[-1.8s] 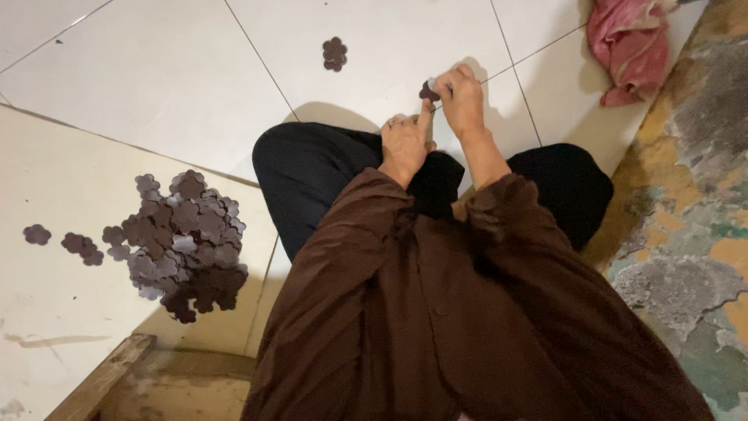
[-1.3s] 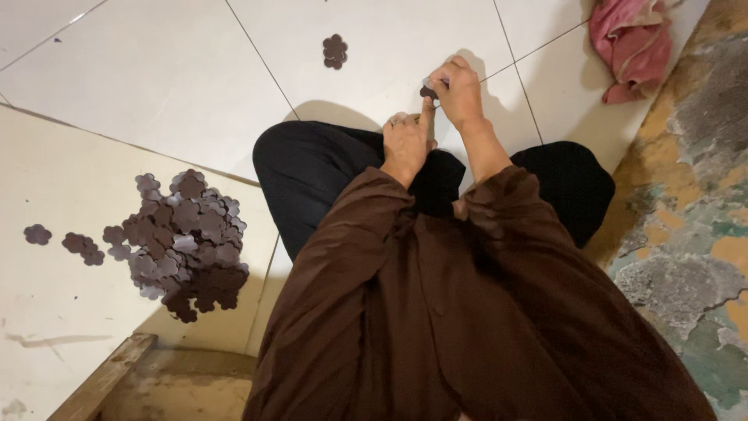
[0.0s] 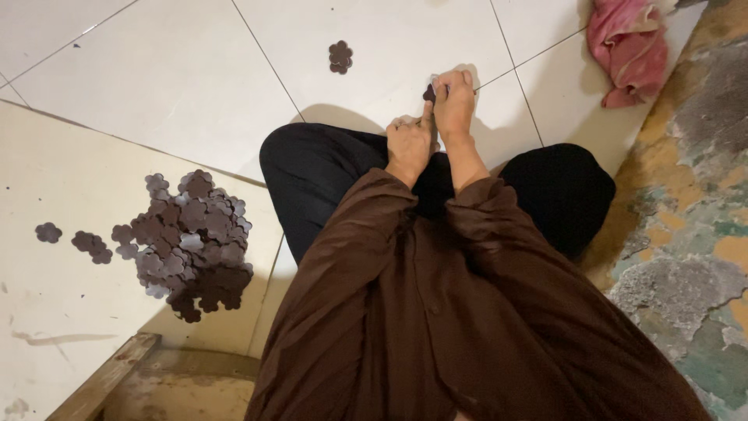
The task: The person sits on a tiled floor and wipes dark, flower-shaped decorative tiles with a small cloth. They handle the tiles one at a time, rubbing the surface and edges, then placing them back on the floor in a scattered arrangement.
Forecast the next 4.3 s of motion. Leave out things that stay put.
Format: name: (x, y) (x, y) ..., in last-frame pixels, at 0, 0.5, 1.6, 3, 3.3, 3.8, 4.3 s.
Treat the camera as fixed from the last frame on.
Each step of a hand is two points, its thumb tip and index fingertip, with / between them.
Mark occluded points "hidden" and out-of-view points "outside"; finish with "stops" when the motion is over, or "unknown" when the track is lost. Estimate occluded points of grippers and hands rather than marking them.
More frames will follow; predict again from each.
small grey wiping cloth: (437, 81) (446, 92) (526, 86) (509, 91) (500, 96) (492, 102) (489, 102)
dark flower-shaped tile: (430, 94) (435, 92) (314, 39) hidden hidden hidden hidden
dark flower-shaped tile: (340, 54) (340, 54) (340, 54) (340, 54) (342, 49) (344, 59) (419, 81)
left hand: (440, 140)/(432, 88) (443, 140)/(433, 87) (317, 40)/(316, 30) (273, 83)/(260, 63) (341, 49)/(329, 18) (338, 56)/(331, 44) (405, 77)/(404, 57)
right hand: (435, 72)/(437, 71) (443, 80)/(443, 80) (528, 74)/(527, 74) (506, 81)/(505, 81) (496, 85)/(496, 86) (490, 92)/(491, 92) (487, 93)/(487, 94)

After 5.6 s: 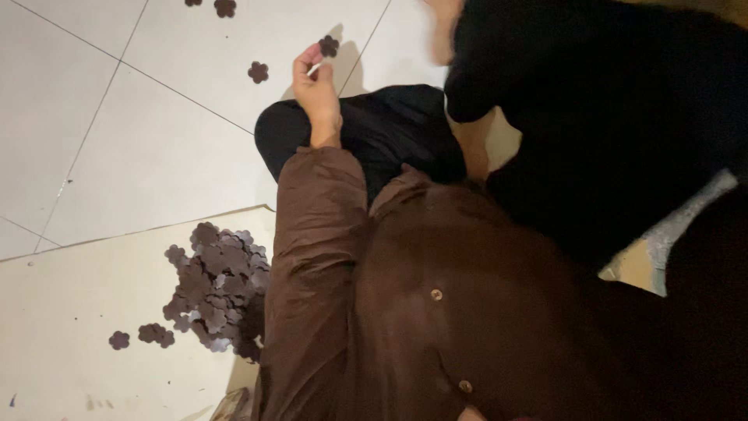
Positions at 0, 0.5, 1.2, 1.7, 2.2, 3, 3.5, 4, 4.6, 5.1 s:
small grey wiping cloth: hidden hidden outside (349, 61) (369, 82) (372, 47) (351, 65) (353, 56) (367, 70) (372, 36)
dark flower-shaped tile: (328, 47) (328, 47) (328, 47) (338, 61) (350, 66) (350, 66) (351, 70) (350, 69) stops
left hand: (328, 59)/(315, 38) (267, 80)/(244, 61) (316, 65)/(311, 42) (358, 100)/(354, 81) (374, 108)/(358, 81) (379, 115)/(363, 82) (387, 116)/(374, 107) (388, 116)/(366, 86) (387, 118)/(364, 85) (383, 116)/(360, 82)

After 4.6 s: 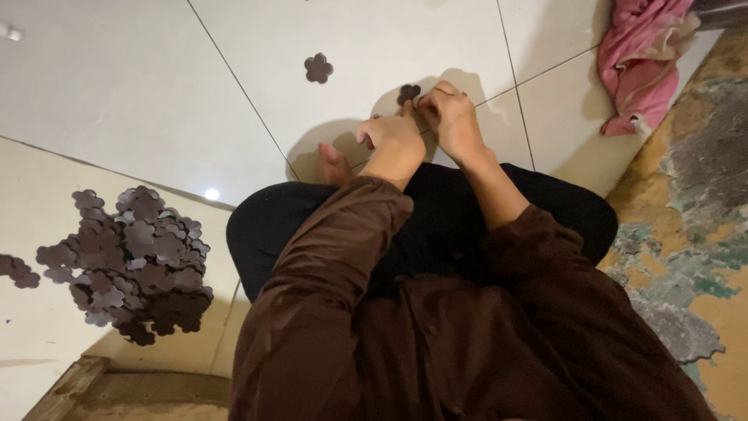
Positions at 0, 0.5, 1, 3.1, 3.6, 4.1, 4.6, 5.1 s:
small grey wiping cloth: (420, 102) (447, 67) (425, 79) hidden hidden hidden (487, 57) (423, 92)
dark flower-shaped tile: (409, 95) (407, 91) (413, 95) (425, 101) (429, 101) (432, 102) (426, 93) (422, 95)
left hand: (405, 151)/(405, 99) (402, 146)/(404, 93) (405, 146)/(405, 121) (427, 155)/(424, 109) (442, 150)/(425, 115) (429, 154)/(432, 107) (416, 149)/(424, 100) (415, 150)/(409, 140)
right hand: (423, 108)/(425, 103) (446, 73)/(456, 64) (422, 92)/(423, 84) unknown

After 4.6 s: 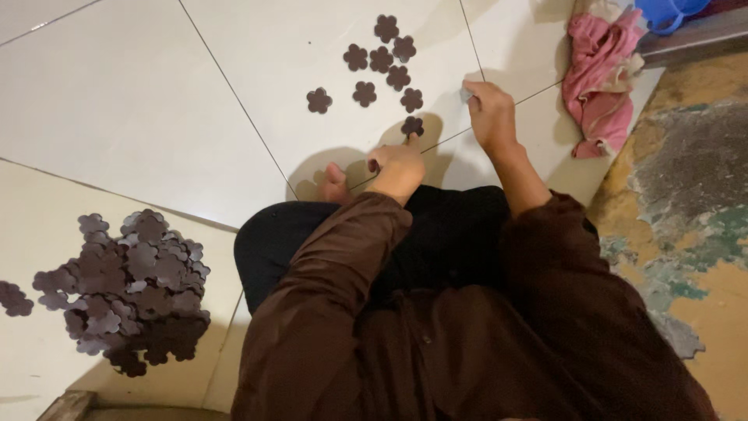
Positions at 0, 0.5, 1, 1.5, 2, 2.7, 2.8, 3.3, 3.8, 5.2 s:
small grey wiping cloth: (466, 94) (410, 124) (413, 125) (408, 119) (407, 125) (400, 123) (402, 133) (402, 133) (411, 118) (434, 125)
left hand: (406, 177)/(411, 132) (405, 177)/(399, 169) (405, 175)/(403, 155) (405, 183)/(401, 163) (403, 184)/(395, 179) (401, 189)/(395, 185) (401, 187)/(395, 184) (404, 188)/(397, 185) (403, 183)/(402, 151) (415, 183)/(413, 135)
right hand: (468, 97)/(462, 78) (418, 127)/(417, 122) (423, 125)/(418, 119) (419, 130)/(411, 119) (411, 133)/(412, 129) (407, 130)/(408, 131) (407, 138)/(408, 136) (406, 136)/(409, 136) (418, 125)/(419, 125) (557, 10)/outside

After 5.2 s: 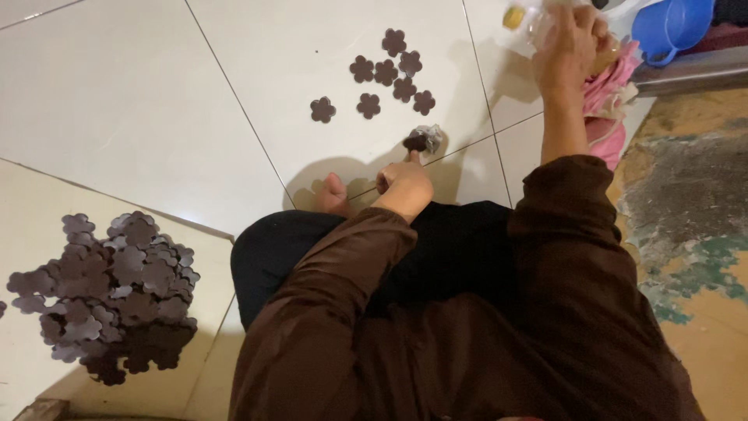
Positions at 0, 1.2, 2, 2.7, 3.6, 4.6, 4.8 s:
small grey wiping cloth: (431, 137) (431, 137) (482, 99) (433, 127) (408, 140) (416, 134) (411, 140)
clear plastic bottle with yellow cap: (559, 37) hidden (527, 24) hidden hidden hidden hidden
left hand: (410, 194)/(410, 146) (411, 194)/(412, 149) (408, 197)/(408, 150) (402, 195)/(405, 148) (406, 198)/(398, 182) (406, 195)/(405, 150) (407, 189)/(405, 157)

